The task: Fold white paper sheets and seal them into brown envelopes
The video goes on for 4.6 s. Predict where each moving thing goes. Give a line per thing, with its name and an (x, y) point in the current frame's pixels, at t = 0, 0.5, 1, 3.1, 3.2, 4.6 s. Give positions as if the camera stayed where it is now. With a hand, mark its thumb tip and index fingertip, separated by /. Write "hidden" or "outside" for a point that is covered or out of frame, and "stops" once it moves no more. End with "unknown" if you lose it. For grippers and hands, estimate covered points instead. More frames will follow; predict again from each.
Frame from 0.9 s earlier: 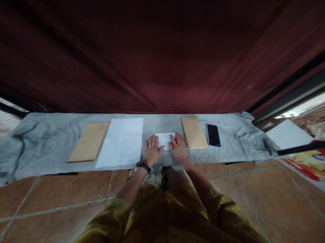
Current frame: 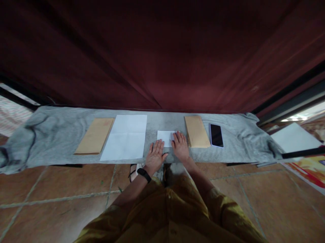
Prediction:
brown envelope: (95, 136) (95, 136) (95, 136) (94, 139) (97, 140) (130, 143)
left hand: (166, 154)/(164, 143) (164, 157)/(161, 145) (128, 146)/(121, 136) (105, 151)/(103, 149) (105, 151)/(103, 149) (149, 158)/(152, 136)
right hand: (172, 142)/(173, 135) (167, 152)/(165, 145) (166, 155)/(162, 148) stops

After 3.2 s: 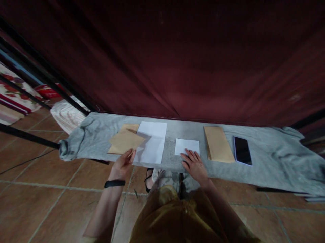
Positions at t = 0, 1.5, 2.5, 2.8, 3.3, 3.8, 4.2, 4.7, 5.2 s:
brown envelope: (126, 141) (151, 147) (152, 148) (151, 147) (151, 147) (151, 148) (152, 147) stops
left hand: (131, 152)/(130, 150) (167, 164)/(171, 142) (168, 161)/(174, 143) (170, 156)/(174, 143) (168, 160)/(173, 143) (167, 159)/(172, 144) (167, 158)/(172, 144) (169, 156)/(174, 140) (170, 155)/(172, 138)

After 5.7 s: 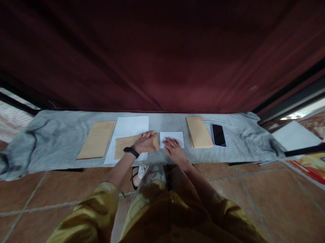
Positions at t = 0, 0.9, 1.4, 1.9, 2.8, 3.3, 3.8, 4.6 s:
left hand: (154, 151)/(157, 135) (155, 151)/(156, 136) (153, 153)/(155, 135) (153, 153)/(158, 135) (152, 152)/(161, 142) (153, 152)/(162, 144) (152, 151)/(161, 143) (152, 152)/(161, 141)
right hand: (165, 149)/(162, 144) (160, 146)/(157, 143) (160, 146)/(157, 143) (161, 146)/(158, 142) (171, 145)/(168, 139) (171, 146)/(170, 139) (183, 147)/(179, 140) (164, 142)/(161, 136)

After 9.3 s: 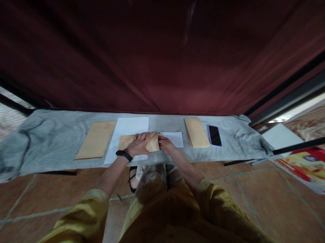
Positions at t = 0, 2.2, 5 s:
brown envelope: (138, 144) (167, 164) (156, 159)
left hand: (149, 154)/(154, 133) (169, 176)/(189, 163) (156, 170)/(166, 149)
right hand: (156, 143)/(156, 140) (163, 174)/(160, 157) unknown

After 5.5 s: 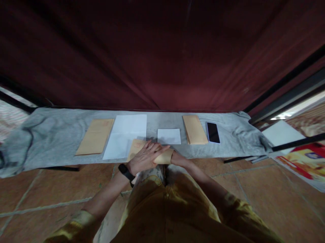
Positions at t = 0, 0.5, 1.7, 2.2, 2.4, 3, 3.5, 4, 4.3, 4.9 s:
brown envelope: (150, 153) (143, 147) (136, 141) (135, 141) stops
left hand: (155, 162)/(168, 146) (149, 155)/(158, 137) (143, 149)/(148, 129) (142, 149)/(146, 129) (142, 149)/(146, 129) stops

